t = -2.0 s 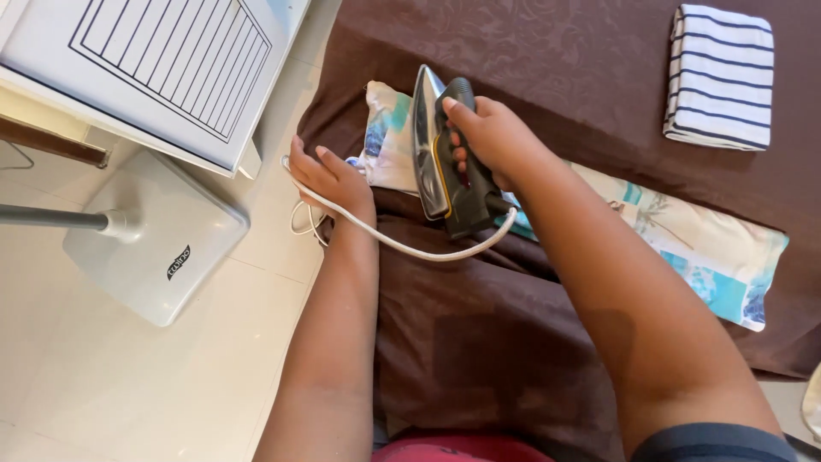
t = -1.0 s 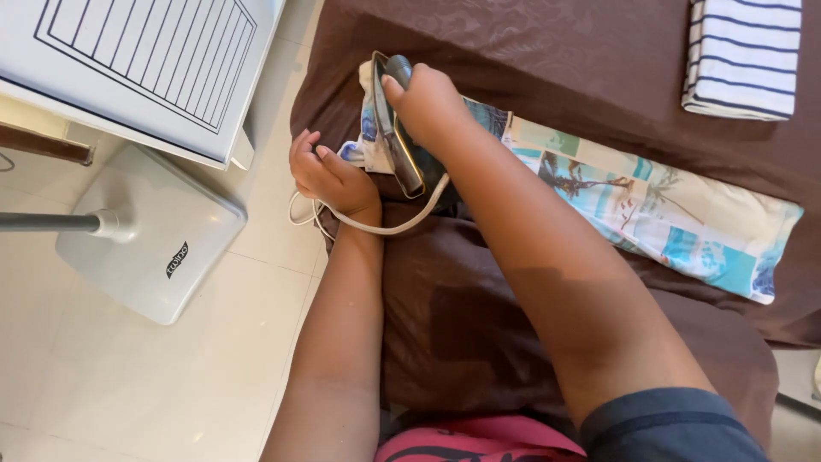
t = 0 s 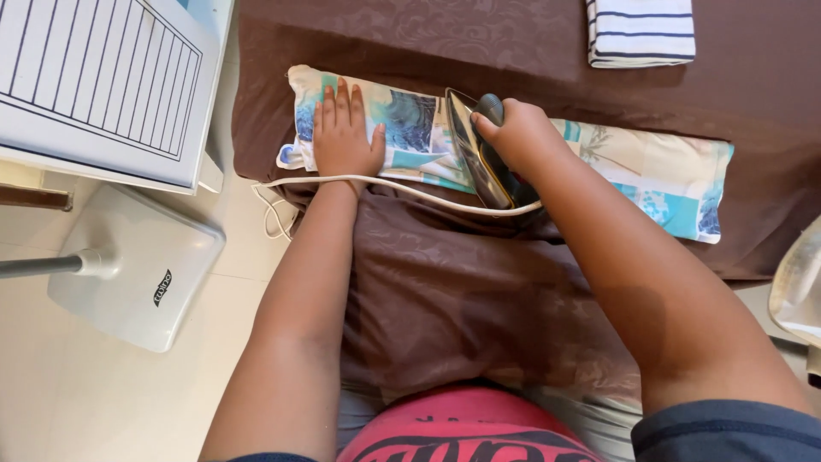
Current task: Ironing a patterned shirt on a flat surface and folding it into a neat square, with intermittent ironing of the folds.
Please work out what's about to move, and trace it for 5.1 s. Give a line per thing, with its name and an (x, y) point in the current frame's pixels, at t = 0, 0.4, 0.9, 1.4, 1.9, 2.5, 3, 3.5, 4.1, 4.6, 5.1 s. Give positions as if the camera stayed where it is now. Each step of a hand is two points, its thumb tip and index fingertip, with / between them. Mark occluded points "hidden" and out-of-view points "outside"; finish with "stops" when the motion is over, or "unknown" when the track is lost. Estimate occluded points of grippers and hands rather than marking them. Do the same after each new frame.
black corded clothes iron: (491, 154) (563, 167) (652, 184) (688, 191) (674, 195) (674, 193) (680, 199) (677, 186) (393, 138) (374, 130) (374, 114)
left hand: (382, 126)/(356, 85) (381, 128)/(356, 88) (379, 128)/(355, 90) (379, 126)/(354, 87) (384, 128)/(352, 90) (383, 135)/(352, 97) (378, 137)/(350, 99) (352, 131)/(327, 93) (287, 149)/(253, 136) (310, 153)/(264, 131) (308, 155)/(273, 131)
right hand: (474, 113)/(499, 131) (551, 128)/(571, 145) (649, 142)/(661, 164) (681, 162)/(689, 165) (660, 177)/(687, 169) (658, 165)/(698, 168) (670, 165)/(709, 162) (658, 156)/(695, 165) (352, 145)/(377, 114) (330, 129)/(357, 99) (320, 96)/(360, 77)

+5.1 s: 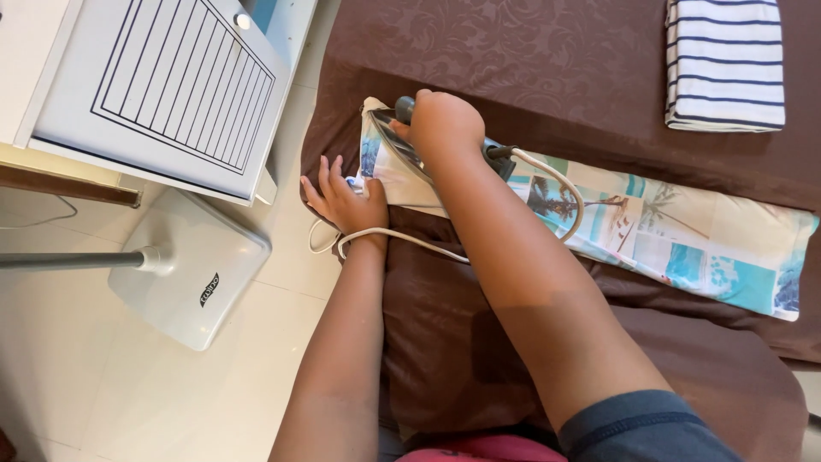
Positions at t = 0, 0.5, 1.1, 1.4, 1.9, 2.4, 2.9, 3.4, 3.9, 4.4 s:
black corded clothes iron: (439, 151) (445, 155) (483, 167) (524, 187) (605, 220) (692, 246) (687, 241) (710, 246) (754, 256) (794, 284)
left hand: (367, 182)/(338, 157) (368, 182)/(339, 157) (409, 164)/(388, 129) (417, 166)/(396, 129) (416, 167)/(393, 127) (414, 165)/(384, 128) (554, 134)/(524, 103) (587, 231)/(585, 187) stops
right hand: (390, 131)/(429, 116) (396, 140)/(433, 123) (440, 151)/(482, 134) (491, 163)/(537, 156) (580, 194)/(628, 190) (681, 215)/(731, 211) (689, 208)/(730, 218) (719, 221)/(760, 215) (768, 218)/(812, 228) (820, 244)/outside

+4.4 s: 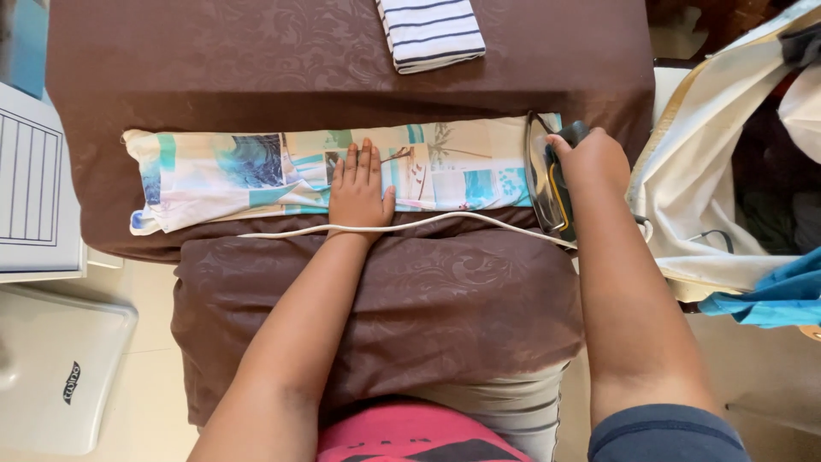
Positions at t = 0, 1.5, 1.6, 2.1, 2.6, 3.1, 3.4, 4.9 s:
black corded clothes iron: (562, 177) outside outside outside (278, 16) stops
white and turquoise patterned shirt: (349, 171) (349, 171) (349, 171) (349, 171) (335, 170) (359, 174) (416, 169) (435, 169)
left hand: (394, 189)/(376, 148) outside outside (98, 120)/(100, 105) (185, 182)/(161, 197) (249, 174)/(229, 161) (366, 190)/(347, 167) (336, 164)/(308, 130)
right hand: (550, 138)/(587, 149) outside outside outside (253, 151)/(261, 114) (295, 142)/(281, 142) (358, 137)/(354, 155) (373, 157)/(408, 128)

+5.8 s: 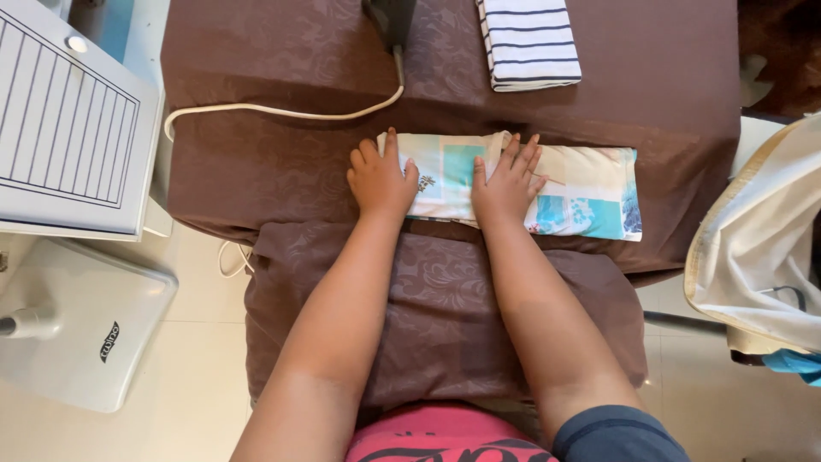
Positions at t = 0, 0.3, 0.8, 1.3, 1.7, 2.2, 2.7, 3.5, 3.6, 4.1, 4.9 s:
black corded clothes iron: (390, 19) (390, 19) (392, 23) (482, 198) (474, 191) (475, 196) (470, 192) (409, 183) (411, 183) (437, 183) (490, 182)
left hand: (410, 166)/(390, 135) (402, 154)/(388, 134) (391, 147)/(383, 132) (400, 165)/(370, 160) (400, 169)/(371, 165) (388, 152)/(371, 161) (377, 141)/(368, 158) (376, 135)/(374, 132) (378, 138)/(377, 130) (380, 142)/(377, 137) (382, 138)/(374, 140)
right hand: (476, 157)/(512, 136) (441, 89)/(461, 50) outside (479, 151)/(480, 178) (473, 147)/(480, 174) (473, 147)/(486, 169) (467, 142)/(479, 167) (395, 142)/(420, 156) (399, 145)/(424, 158) (426, 142)/(449, 157) (490, 142)/(506, 163)

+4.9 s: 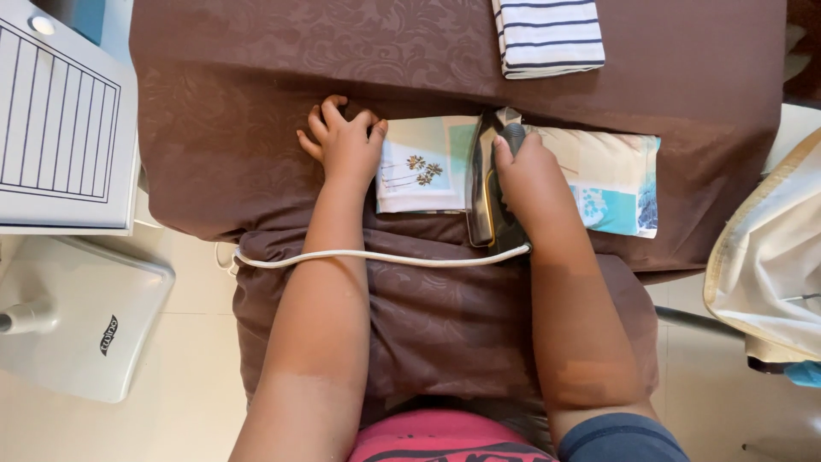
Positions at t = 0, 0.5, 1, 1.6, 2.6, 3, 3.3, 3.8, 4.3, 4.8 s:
black corded clothes iron: (500, 180) (515, 185) (439, 186) (397, 174) (407, 180) (440, 191) (456, 194) (509, 193) (516, 194) (527, 195)
left hand: (382, 128)/(373, 130) (390, 168)/(365, 153) (369, 184)/(356, 170) (349, 129)/(351, 134) (359, 145)/(363, 129) (388, 151)/(384, 121) (399, 155)/(382, 118) (397, 153)/(383, 119) (455, 181)/(448, 140) (466, 199)/(458, 150)
right hand: (501, 138)/(519, 159) (525, 138)/(526, 158) (447, 153)/(437, 161) (399, 152)/(383, 163) (418, 177)/(423, 136) (447, 175)/(449, 134) (469, 173)/(472, 135) (526, 170)/(535, 137) (537, 172)/(546, 141) (549, 170)/(558, 144)

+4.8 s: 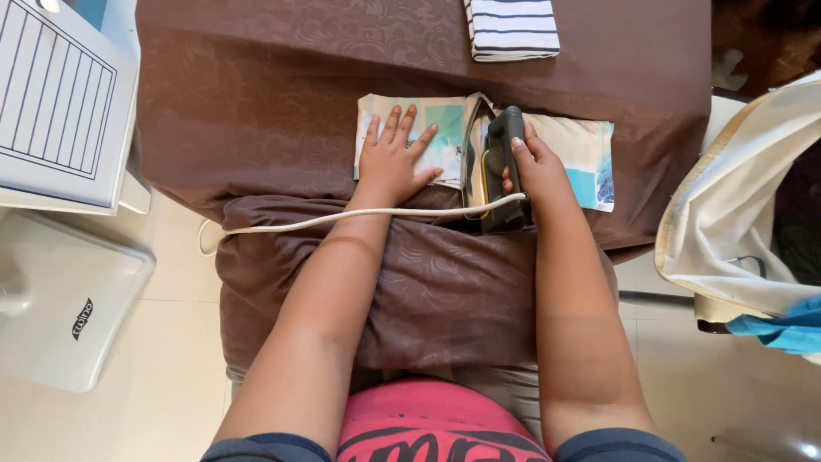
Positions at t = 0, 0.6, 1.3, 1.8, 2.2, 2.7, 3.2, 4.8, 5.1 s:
black corded clothes iron: (496, 167) (488, 163) (390, 143) (432, 159) (444, 161) (478, 168) (496, 169) hidden (350, 36)
white and turquoise patterned shirt: (485, 149) (485, 149) (485, 149) (485, 149) (485, 149) (485, 149) (485, 149) (440, 138) (487, 139)
left hand: (442, 172)/(435, 129) (374, 115)/(369, 90) (337, 95)/(341, 83) (383, 129)/(375, 96) (380, 127)/(373, 99) (381, 128)/(375, 100) (384, 130)/(374, 99) (381, 122)/(363, 125) (386, 119)/(368, 122)
right hand: (514, 141)/(523, 122) (511, 149)/(525, 121) (390, 120)/(383, 83) (439, 130)/(438, 94) (454, 129)/(456, 95) (497, 138)/(502, 105) (524, 138)/(540, 113) unknown

